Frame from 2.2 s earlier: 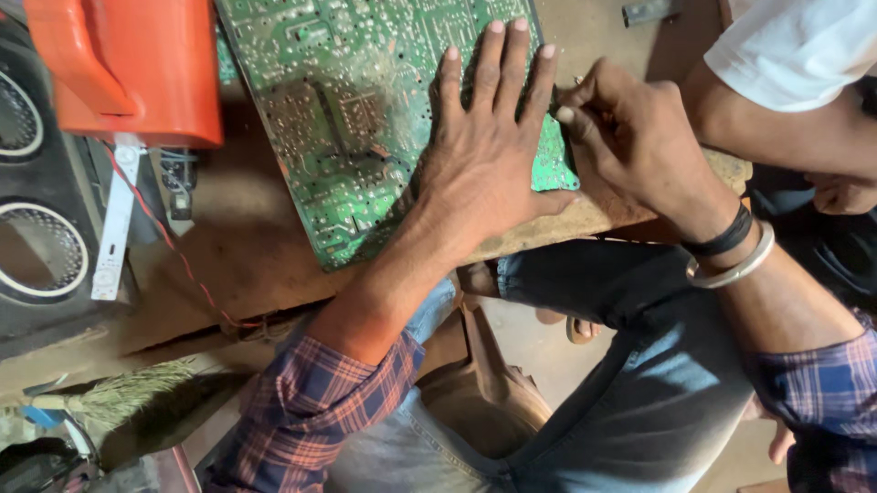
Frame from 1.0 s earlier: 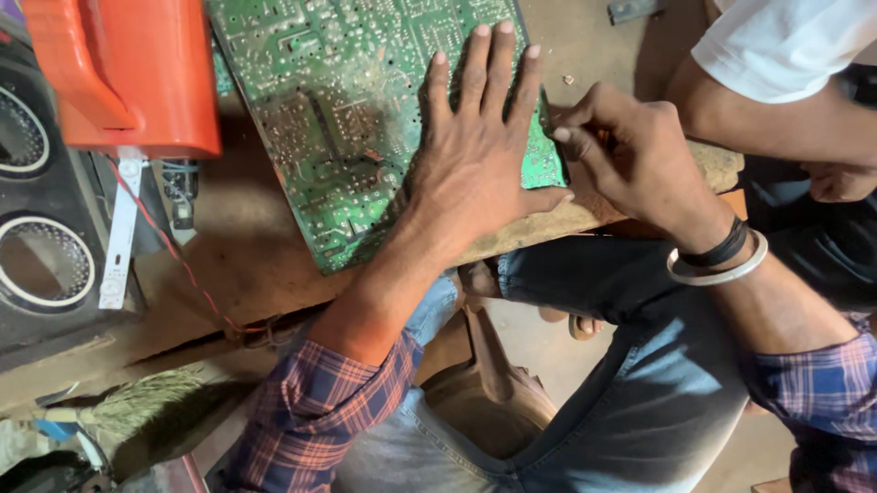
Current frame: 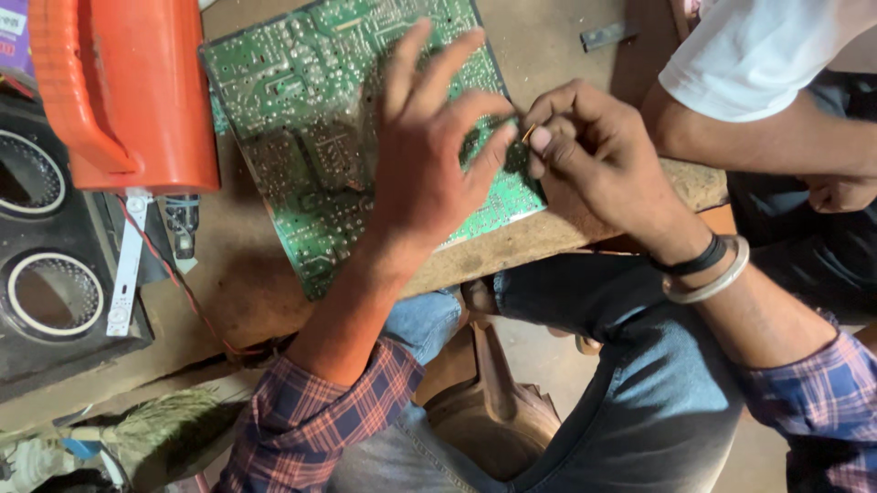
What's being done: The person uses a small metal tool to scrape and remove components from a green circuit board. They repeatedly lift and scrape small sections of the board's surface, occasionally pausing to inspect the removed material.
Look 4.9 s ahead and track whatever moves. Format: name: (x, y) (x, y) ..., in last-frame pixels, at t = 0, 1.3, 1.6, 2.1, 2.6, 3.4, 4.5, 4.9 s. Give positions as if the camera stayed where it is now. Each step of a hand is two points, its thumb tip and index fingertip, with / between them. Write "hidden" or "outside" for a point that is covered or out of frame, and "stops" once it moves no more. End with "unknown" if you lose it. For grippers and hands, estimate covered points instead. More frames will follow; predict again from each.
small orange-copper wrapper strip: (529, 133) hidden hidden (517, 110) (524, 117) (548, 129) hidden hidden
left hand: (507, 129)/(495, 117) (511, 156)/(484, 151) (503, 138)/(488, 137) (508, 147)/(499, 101) (498, 144)/(495, 109) (496, 142)/(489, 135) (502, 150)/(493, 74) (500, 149)/(493, 70)
right hand: (536, 138)/(533, 129) (522, 162)/(516, 138) (556, 134)/(557, 125) (528, 118)/(534, 105) (529, 123)/(534, 104) (538, 139)/(539, 121) stops

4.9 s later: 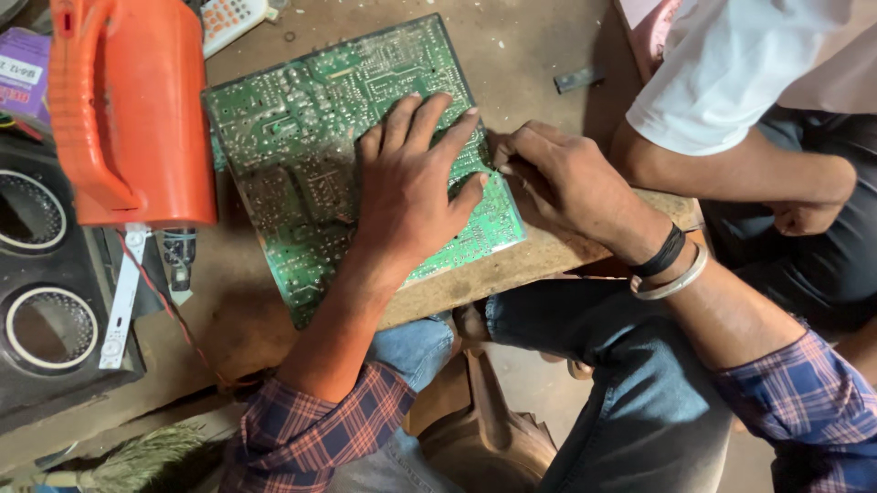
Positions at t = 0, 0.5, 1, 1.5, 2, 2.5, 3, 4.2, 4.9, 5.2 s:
small orange-copper wrapper strip: hidden hidden (522, 152) (514, 159) (507, 137) (511, 157) (510, 171) (512, 170) (532, 177) (534, 179)
left hand: (479, 177)/(468, 108) (482, 172)/(470, 109) (491, 172)/(483, 168) (487, 170)/(476, 165) (477, 156)/(466, 122) (502, 180)/(501, 134) (508, 174)/(501, 160) (508, 152)/(501, 127) (518, 170)/(510, 142) (517, 165)/(508, 147)
right hand: (510, 172)/(507, 150) (509, 157)/(516, 141) (506, 164)/(513, 146) (504, 173)/(498, 144) (530, 158)/(526, 132) (533, 175)/(523, 142) (515, 171)/(518, 151) (528, 150)/(532, 138) (530, 168)/(531, 136) (529, 170)/(529, 137)

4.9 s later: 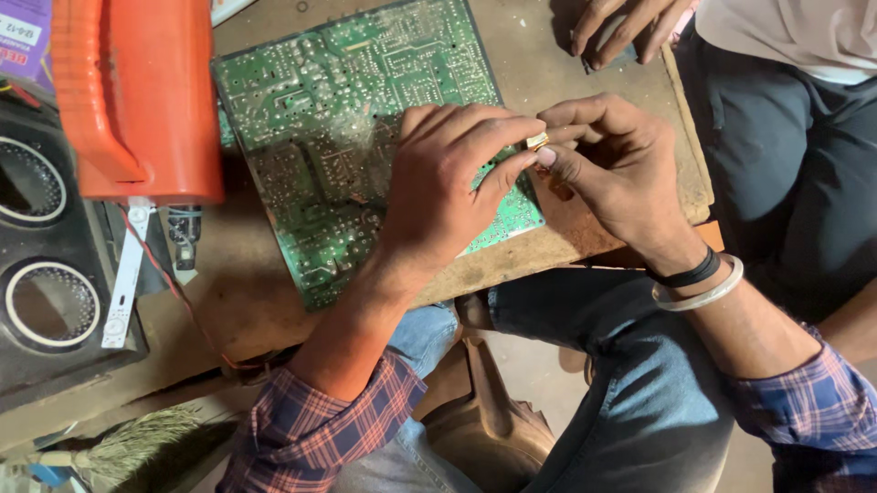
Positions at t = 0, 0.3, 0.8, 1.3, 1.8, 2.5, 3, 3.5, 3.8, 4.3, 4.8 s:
small orange-copper wrapper strip: (548, 164) (548, 167) (521, 151) (549, 170) (549, 167) (570, 138) hidden hidden hidden hidden hidden
left hand: (536, 157)/(529, 126) (535, 150)/(527, 131) (505, 139)/(509, 157) (531, 157)/(523, 140) (531, 147)/(525, 148) (482, 122)/(484, 113) (475, 114)/(472, 104) (470, 112)/(467, 100) (473, 106)/(469, 102) (465, 108)/(463, 98) (459, 107)/(459, 97)
right hand: (545, 155)/(548, 122) (543, 157)/(545, 123) (529, 172)/(537, 129) (540, 150)/(548, 143) (551, 149)/(559, 127) (532, 147)/(536, 127) (529, 150)/(528, 138) (519, 146)/(516, 137) (516, 151)/(511, 140) (516, 162)/(514, 145) (523, 160)/(529, 142)

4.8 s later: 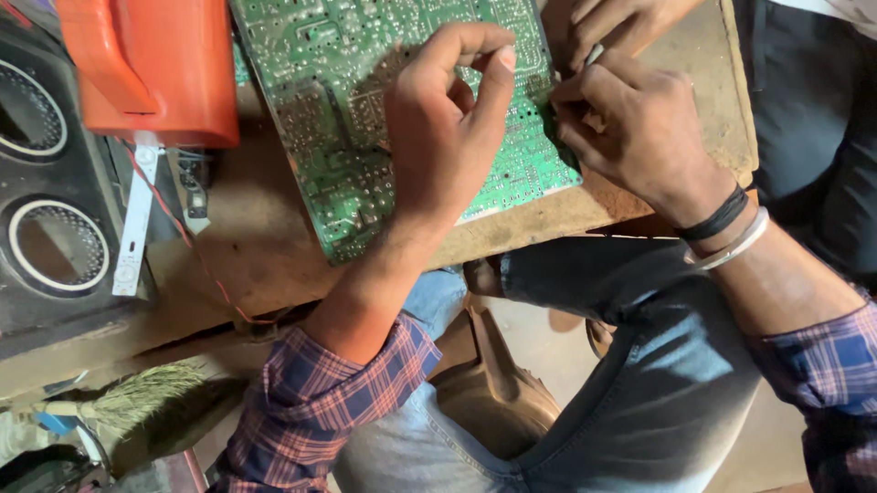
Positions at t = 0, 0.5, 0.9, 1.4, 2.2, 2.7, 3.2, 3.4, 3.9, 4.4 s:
small orange-copper wrapper strip: hidden hidden hidden (562, 119) (545, 137) (432, 67) outside outside outside hidden
small thin metal blade: hidden hidden hidden hidden hidden hidden (570, 104) (561, 99) outside outside
left hand: (507, 56)/(507, 45) (511, 60)/(510, 50) (516, 65)/(515, 54) (584, 128)/(587, 83) (543, 138)/(534, 121) (532, 154)/(516, 143) (504, 91)/(483, 87) (470, 82)/(448, 80) (633, 268)/(625, 238) (655, 232)/(647, 196)
right hand: (564, 125)/(574, 105) (564, 128)/(573, 106) (569, 114)/(578, 100) (595, 112)/(596, 109) (575, 144)/(564, 131) (572, 118)/(561, 114) (597, 116)/(579, 96) (590, 103)/(580, 80) outside outside

